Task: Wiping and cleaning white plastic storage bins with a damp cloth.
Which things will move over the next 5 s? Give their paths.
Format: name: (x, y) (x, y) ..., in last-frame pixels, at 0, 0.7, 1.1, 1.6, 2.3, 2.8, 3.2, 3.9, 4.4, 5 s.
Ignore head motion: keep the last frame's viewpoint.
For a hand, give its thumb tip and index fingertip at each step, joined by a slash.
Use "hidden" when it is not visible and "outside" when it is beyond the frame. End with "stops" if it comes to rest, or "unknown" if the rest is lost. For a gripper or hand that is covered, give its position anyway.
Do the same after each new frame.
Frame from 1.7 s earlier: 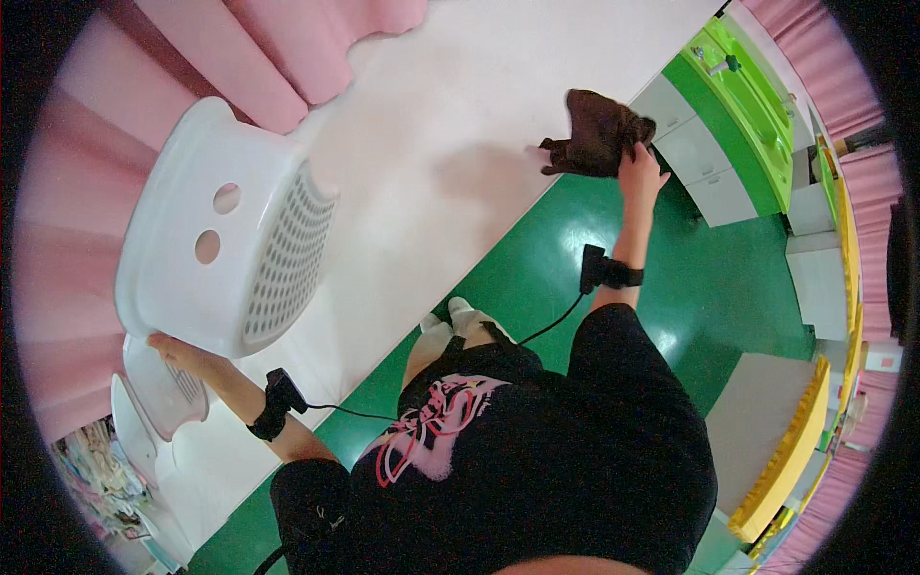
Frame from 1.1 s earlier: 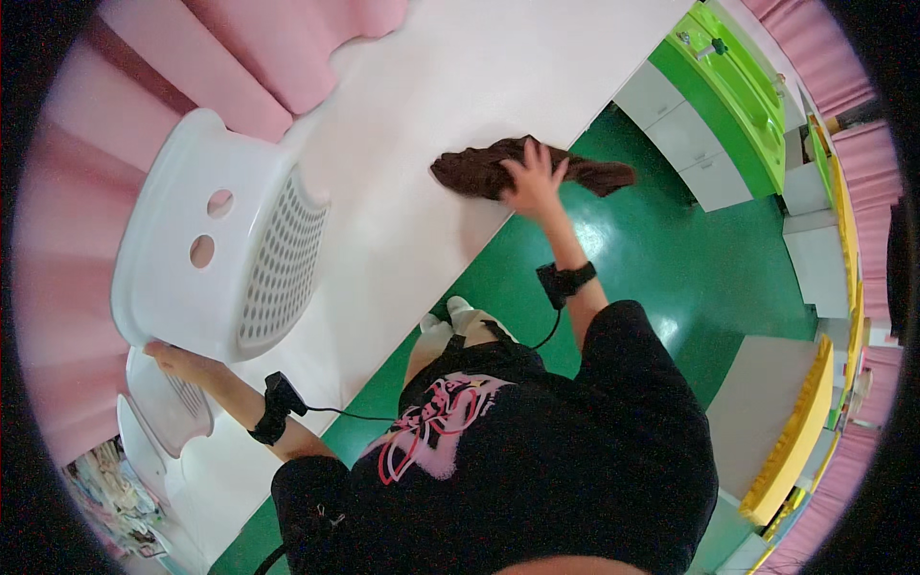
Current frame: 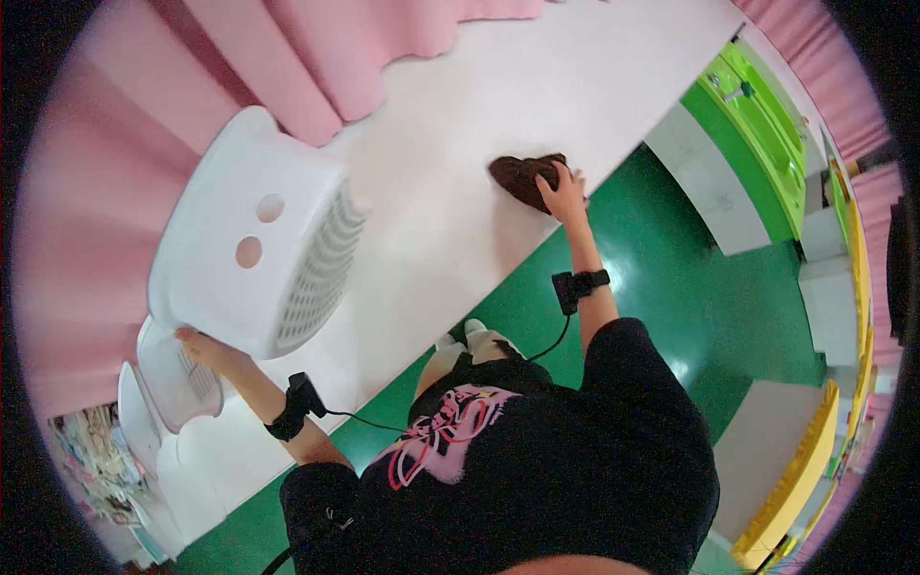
white plastic storage bin: (256, 234) (253, 243) (262, 244) (273, 272) (284, 231) (271, 229) (268, 240) (259, 258) (266, 242) (280, 250)
dark brown cloth: (529, 180) (240, 180) (244, 159) (247, 238) (318, 114) (350, 95) (214, 139) (221, 214) (340, 151) (301, 161)
left hand: (178, 328)/(197, 304) (186, 310)/(209, 322) (195, 297)/(217, 308) (208, 287)/(230, 299) (209, 314)/(227, 317) (203, 321)/(205, 297) (206, 326)/(204, 295) (210, 317)/(225, 318) (193, 334)/(202, 301) (244, 370)/(242, 344)
right hand: (536, 180)/(555, 162) (267, 232)/(238, 159) (260, 174)/(251, 115) (284, 258)/(247, 206) (320, 107)/(318, 89) (338, 89)/(342, 62) (236, 154)/(207, 118) (258, 219)/(222, 168) (335, 158)/(337, 139) (309, 168)/(316, 130)

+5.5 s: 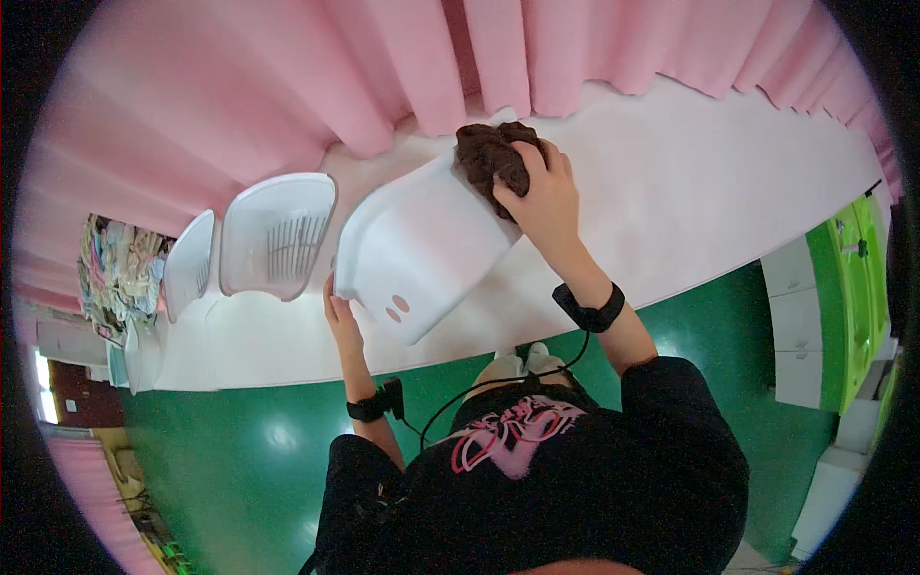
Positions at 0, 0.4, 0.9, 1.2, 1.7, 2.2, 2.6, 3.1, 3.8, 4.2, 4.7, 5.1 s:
white plastic storage bin: (428, 237) (435, 242) (436, 244) (443, 224) (440, 212) (431, 221) (421, 204) (406, 223) (427, 230) (447, 227) (464, 198) (468, 187)
dark brown cloth: (494, 161) (515, 152) (450, 180) (544, 126) (436, 260) (549, 145) (419, 274) (478, 131) (551, 186) (609, 205) (606, 209) (604, 213)
left hand: (339, 290)/(338, 275) (354, 287)/(360, 280) (354, 293)/(357, 293) (349, 291)/(352, 292) (345, 293)/(351, 284) (354, 302)/(355, 294) (339, 290)/(350, 274) (333, 287)/(343, 271) (342, 291)/(346, 283) (388, 307)/(385, 304) (462, 281)/(466, 272) (477, 272)/(479, 260)
right hand: (501, 182)/(519, 145) (509, 164)/(529, 128) (475, 198)/(468, 157) (560, 133)/(573, 106) (454, 297)/(449, 271) (547, 158)/(573, 136) (457, 285)/(444, 289) (493, 122)/(499, 100) (560, 173)/(571, 157) (620, 209)/(639, 199) (617, 212)/(635, 203) (616, 215)/(633, 205)

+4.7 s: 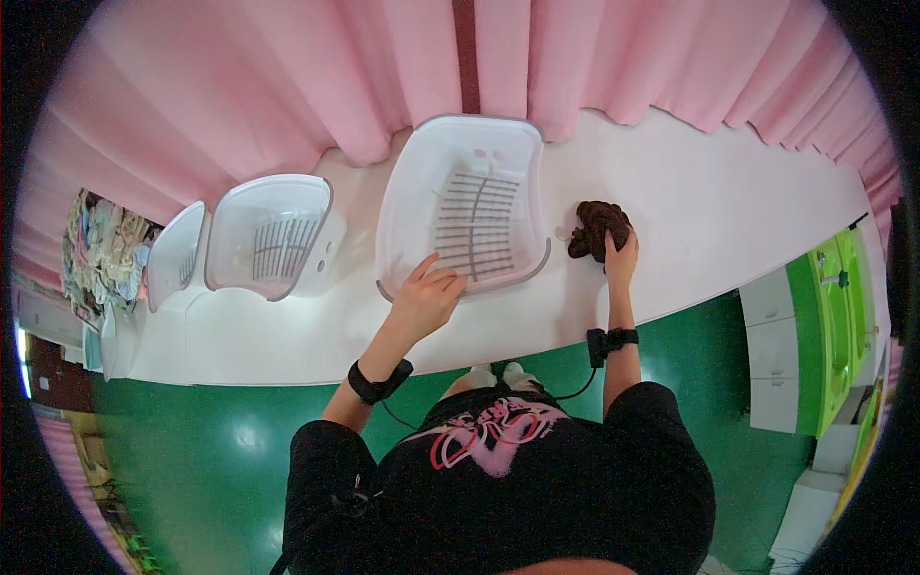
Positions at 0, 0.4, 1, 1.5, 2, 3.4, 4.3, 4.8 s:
white plastic storage bin: (464, 208) (467, 199) (465, 213) (438, 226) (433, 226) (455, 223) stops
dark brown cloth: (598, 230) (595, 234) (538, 190) (538, 166) (480, 181) (585, 123) (619, 157) (619, 215)
left hand: (458, 291)/(461, 283) (471, 284)/(474, 273) (433, 276)/(396, 249) (348, 257)/(316, 251) (393, 279)/(352, 258) (400, 271)/(349, 252) stops
right hand: (608, 233)/(627, 225) (608, 235)/(624, 227) (560, 185)/(543, 157) (552, 153)/(546, 124) (473, 177)/(467, 179) (585, 123)/(586, 100) (625, 147)/(630, 136) (615, 225)/(630, 201)

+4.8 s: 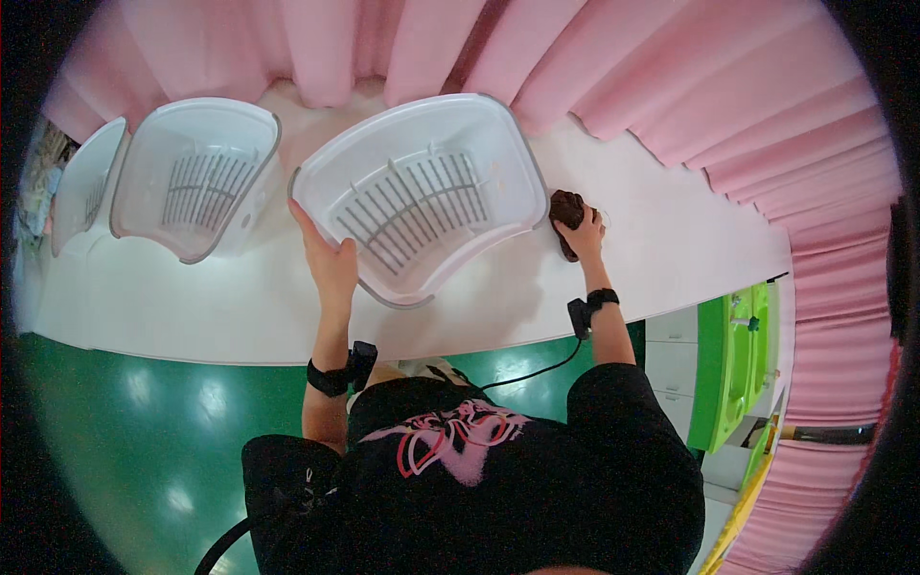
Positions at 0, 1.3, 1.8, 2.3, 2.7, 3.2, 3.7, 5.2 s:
white plastic storage bin: (420, 197) (435, 201) (434, 205) (450, 200) (480, 205) (508, 212) (494, 206) (448, 170)
dark brown cloth: (568, 220) (587, 167) (595, 205) (511, 164) (521, 187) (574, 256) (561, 258) (588, 259)
left hand: (343, 242)/(290, 201) (356, 233)/(307, 184) (355, 245)/(309, 189) (382, 255)/(371, 179) (399, 240)/(413, 168) (408, 237)/(438, 167) (392, 230)/(404, 159) (339, 197)/(310, 140)
right hand: (562, 228)/(582, 209) (593, 168)/(600, 154) (610, 198)/(622, 185) (515, 176)/(502, 157) (520, 198)/(534, 170) (595, 253)/(607, 239) (575, 268)/(593, 249) (595, 264)/(622, 246)

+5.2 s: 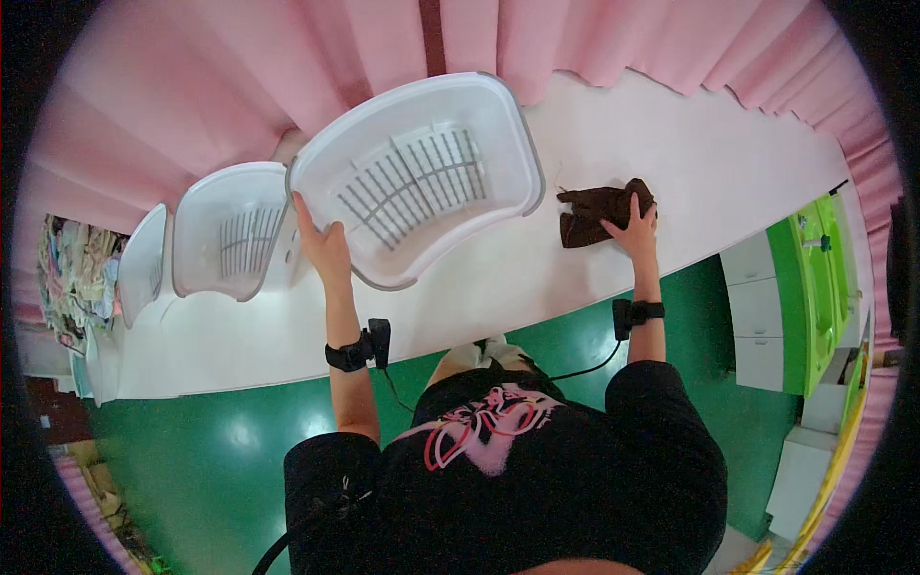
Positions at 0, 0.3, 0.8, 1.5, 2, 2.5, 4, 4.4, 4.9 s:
white plastic storage bin: (415, 175) (417, 174) (428, 185) (426, 188) (426, 186) (425, 183) (425, 182) (422, 179) (471, 128)
dark brown cloth: (604, 214) (598, 211) (498, 85) (437, 117) (576, 160) (562, 176) (568, 167) (562, 177) (559, 237)
left hand: (332, 227)/(295, 193) (336, 219)/(302, 188) (338, 212)/(311, 177) (339, 217)/(308, 182) (339, 216)/(305, 183) (337, 215)/(305, 181) (322, 235)/(319, 225) (343, 255)/(339, 244) (366, 247)/(365, 234)
right hand: (612, 217)/(636, 191) (634, 196)/(650, 182) (503, 71)/(482, 44) (434, 120)/(428, 117) (592, 141)/(593, 133) (557, 165)/(563, 140) (564, 196)/(581, 166) (572, 199)/(583, 172) (572, 237)/(579, 212)

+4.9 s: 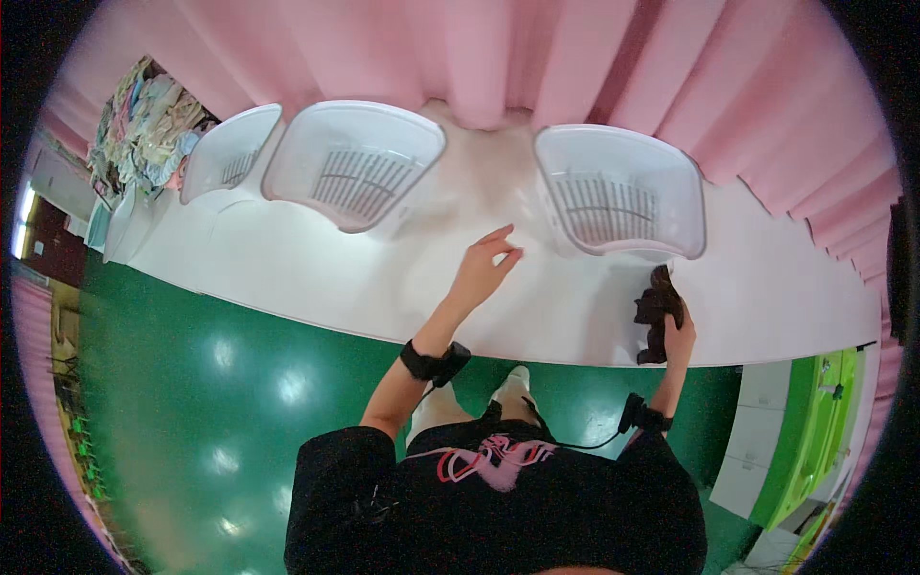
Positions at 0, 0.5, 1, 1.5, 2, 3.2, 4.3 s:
dark brown cloth: (657, 312) (542, 289) (288, 284) (156, 326) (131, 343) (77, 246) (112, 221)
left hand: (513, 252)/(511, 240) (325, 197)/(300, 199) (243, 293)/(258, 284) (168, 350)/(177, 341) (131, 350)/(133, 348) (67, 261)/(68, 258) (109, 223)/(110, 219)
right hand: (669, 316)/(680, 297) (559, 290)/(574, 270) (295, 277)/(292, 257) (151, 307)/(152, 315) (121, 325)/(124, 337) (77, 221)/(79, 220) (113, 214)/(115, 212)

